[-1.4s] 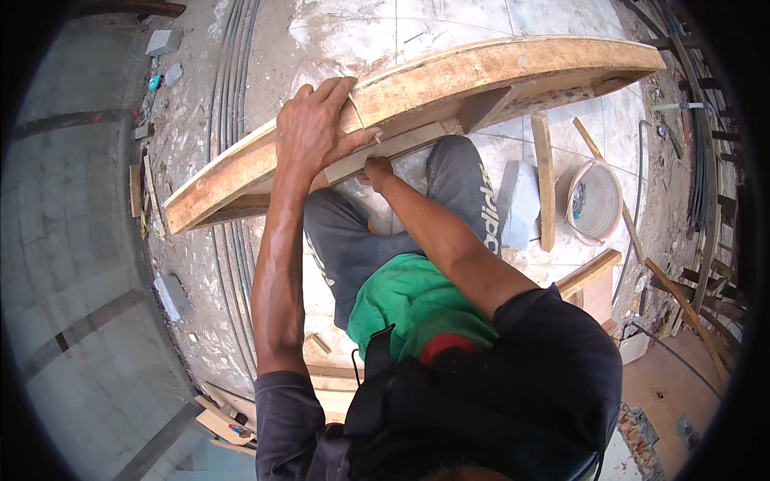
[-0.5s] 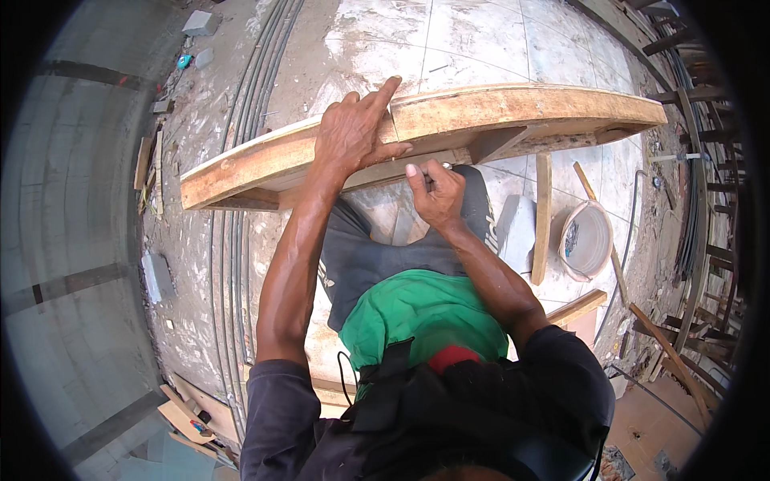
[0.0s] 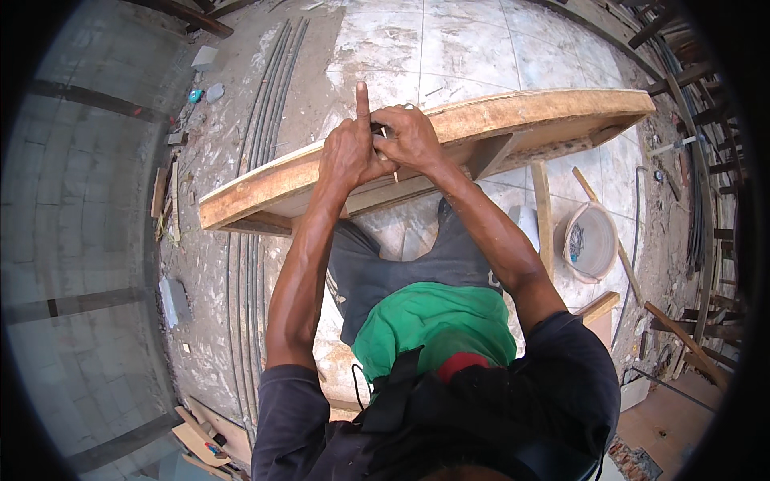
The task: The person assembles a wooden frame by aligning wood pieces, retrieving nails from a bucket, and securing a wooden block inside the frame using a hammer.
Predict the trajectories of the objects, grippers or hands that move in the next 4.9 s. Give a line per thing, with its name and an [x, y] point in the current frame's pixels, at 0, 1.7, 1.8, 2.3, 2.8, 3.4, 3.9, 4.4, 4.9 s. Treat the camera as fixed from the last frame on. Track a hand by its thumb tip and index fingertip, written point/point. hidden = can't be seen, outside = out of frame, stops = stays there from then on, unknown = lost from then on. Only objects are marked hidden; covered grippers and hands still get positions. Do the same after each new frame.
long wooden frame with plywood backing: [421, 147] [400, 167] [402, 167] [399, 186] [428, 157] [435, 151] [440, 151] [433, 154] [419, 169]
steel nails: hidden hidden hidden hidden hidden hidden [575, 221] [576, 235] [439, 181]
left hand: [390, 156]/[351, 83] [397, 158]/[375, 127] [397, 156]/[376, 123] [394, 156]/[366, 119] [364, 140]/[355, 101] [352, 144]/[358, 104] [364, 150]/[377, 111] [362, 152]/[386, 114] [394, 161]/[398, 118]
right hand: [374, 139]/[372, 124] [451, 189]/[455, 185] [453, 189]/[457, 184] [446, 182]/[452, 173] [445, 221]/[447, 213] [586, 232]/[585, 229] [577, 226]/[577, 224] [577, 230]/[574, 218] [437, 184]/[437, 183]

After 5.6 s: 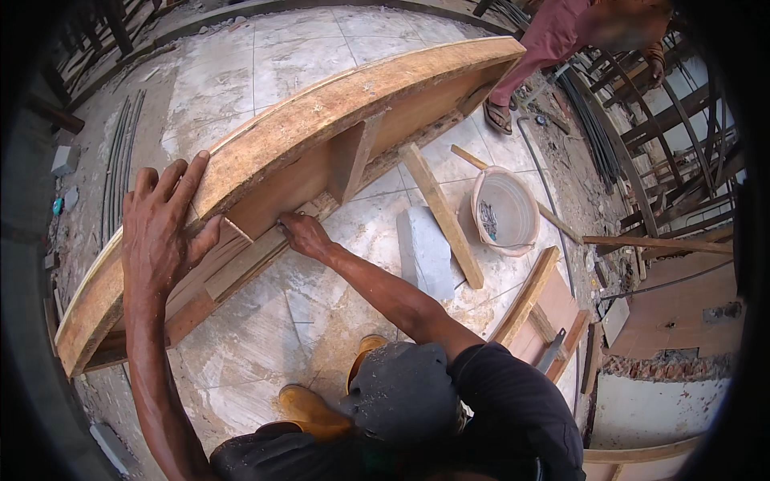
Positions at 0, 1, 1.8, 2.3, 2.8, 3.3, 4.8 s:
long wooden frame with plywood backing: [283, 180] [261, 205] [281, 195] [258, 200] [264, 197] [277, 191] [266, 182]
left hand: [216, 221]/[208, 151] [228, 216]/[215, 156] [227, 211]/[219, 147] [231, 213]/[217, 150] [221, 217]/[215, 154] [222, 218]/[215, 155] [276, 233]/[276, 231]
right hand: [290, 228]/[288, 222] [299, 225]/[297, 220] [295, 229]/[294, 223] [291, 227]/[291, 220] [288, 228]/[287, 224] [290, 229]/[286, 222] [407, 303]/[407, 302]

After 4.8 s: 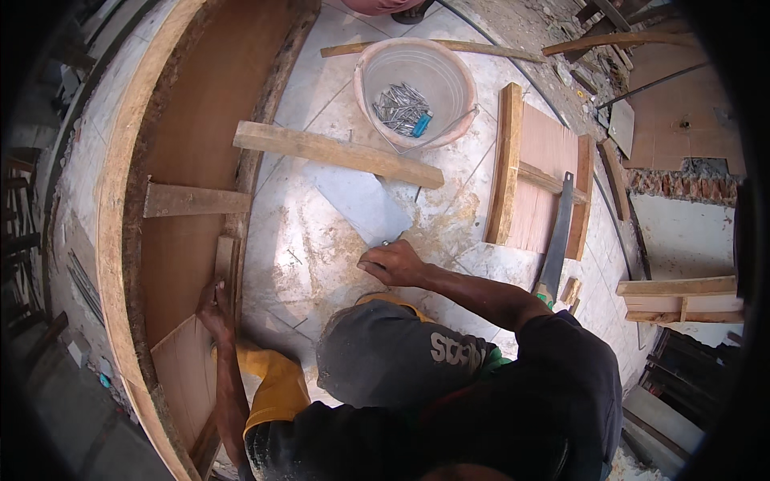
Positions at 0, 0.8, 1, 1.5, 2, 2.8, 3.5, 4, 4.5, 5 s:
ball-peen hammer with wooden handle: hidden hidden hidden hidden hidden [557, 344] [544, 340] [544, 338] [564, 345] [491, 215]
steel nails: hidden hidden hidden hidden hidden hidden [202, 314] [216, 343] [214, 294] [214, 283]
left hand: [219, 285]/[219, 280] [381, 390]/[385, 387] [421, 378]/[420, 379] [415, 386]/[413, 386] [197, 425]/[198, 408] [248, 267]/[247, 274] [205, 315]/[203, 307] [215, 341]/[212, 338] [221, 295]/[218, 288] [214, 274]/[213, 273]
right hand: [365, 266]/[366, 262] [273, 375]/[271, 369] [275, 367]/[273, 362] [305, 271]/[304, 266] [298, 270]/[304, 263] [550, 344]/[546, 351] [540, 328]/[542, 327] [546, 326]/[544, 325] [553, 341]/[560, 340] [483, 250]/[491, 230]

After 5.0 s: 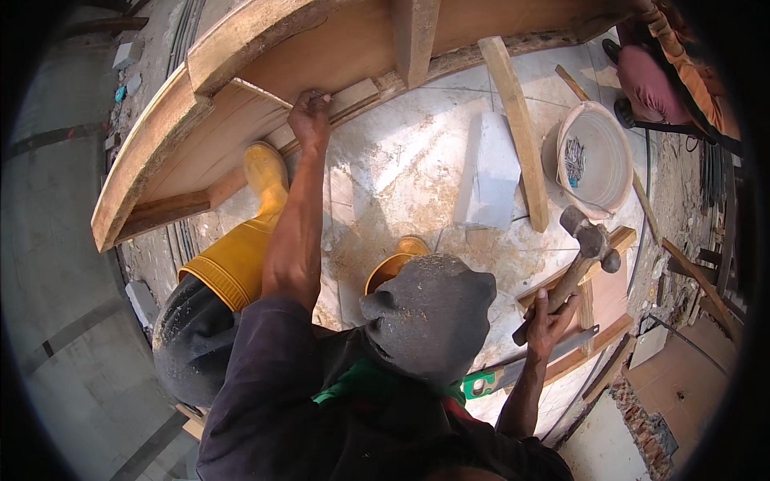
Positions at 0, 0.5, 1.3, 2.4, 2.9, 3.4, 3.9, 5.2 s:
ball-peen hammer with wooden handle: [571, 274] [386, 127] [356, 100] [394, 112] [380, 101] [383, 100] [389, 104] [375, 102]
short pale wooden block: [330, 108] [330, 108] [330, 108] [330, 108] [330, 108] [330, 108] [317, 123] [317, 125]
long wooden frame with plywood backing: [307, 54] [307, 54] [307, 54] [301, 60] [303, 64] [317, 70] stops
steel nails: [325, 99] [345, 106] [344, 102] hidden [339, 100] stops
left hand: [329, 95]/[328, 94] [342, 101]/[340, 97] [345, 102]/[343, 99] [254, 42]/[230, 35] [303, 67]/[283, 0] [289, 151]/[292, 122] [333, 132]/[330, 105] [337, 122]/[335, 106]
right hand: [544, 291]/[559, 284] [396, 164]/[403, 140] [374, 134]/[379, 110] [402, 145]/[409, 127] [395, 132]/[403, 119] [399, 131]/[409, 123] [402, 135]/[410, 121] [382, 141]/[391, 122]

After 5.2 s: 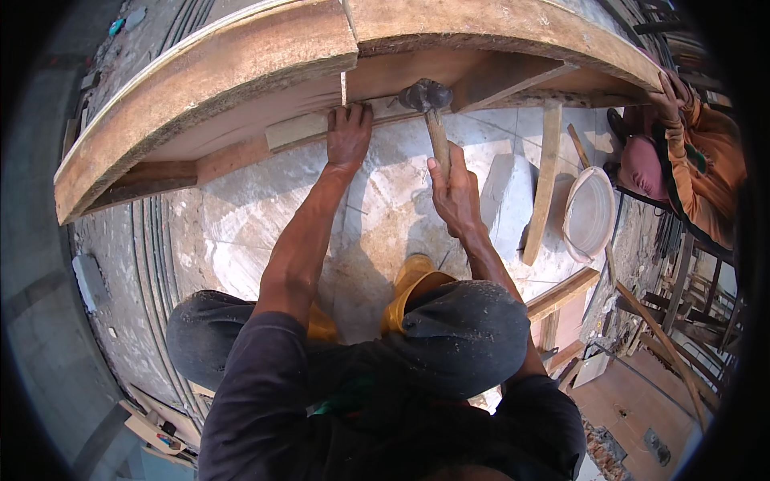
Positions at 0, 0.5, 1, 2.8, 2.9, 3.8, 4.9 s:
ball-peen hammer with wooden handle: [433, 120] [425, 110] [438, 125] [489, 128] [496, 132] [435, 123] [409, 115]
right hand: [432, 162]/[442, 145] [426, 153]/[437, 140] [430, 164]/[445, 148] [446, 161]/[459, 158] [449, 161]/[462, 159] [422, 160]/[437, 156] [417, 151]/[430, 149]

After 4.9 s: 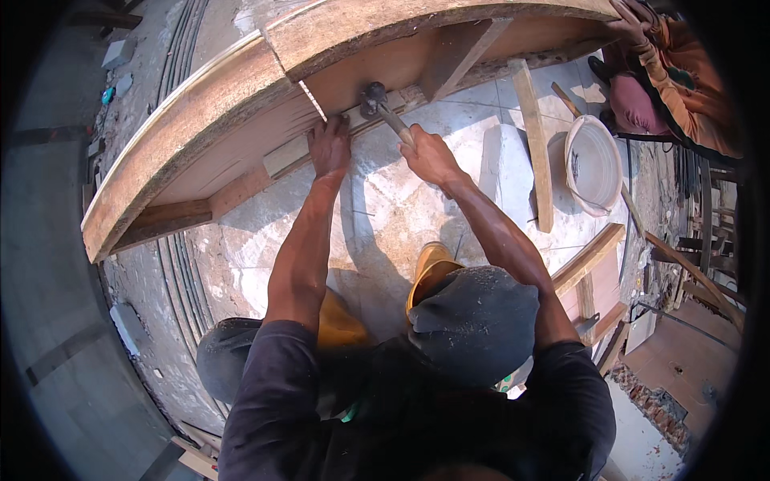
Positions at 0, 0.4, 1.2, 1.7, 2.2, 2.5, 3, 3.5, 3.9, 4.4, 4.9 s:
ball-peen hammer with wooden handle: [387, 114] [433, 193] stops
left hand: [346, 134]/[347, 117] [264, 206]/[261, 185] [276, 181]/[264, 157] [278, 179]/[263, 160] [277, 175]/[264, 154] [277, 172]/[265, 151] [287, 175]/[273, 155] [356, 222]/[357, 219] [308, 160]/[308, 154] [296, 156]/[298, 152] [326, 197]/[321, 196]
right hand: [406, 147]/[418, 142] [431, 217]/[442, 207] [344, 149]/[354, 153] [353, 176]/[363, 174] [383, 198]/[387, 189] [404, 138]/[410, 118] [414, 228]/[415, 222] [428, 235]/[432, 229] [416, 239]/[417, 236] [411, 237]/[413, 237] [606, 192]/[606, 191]

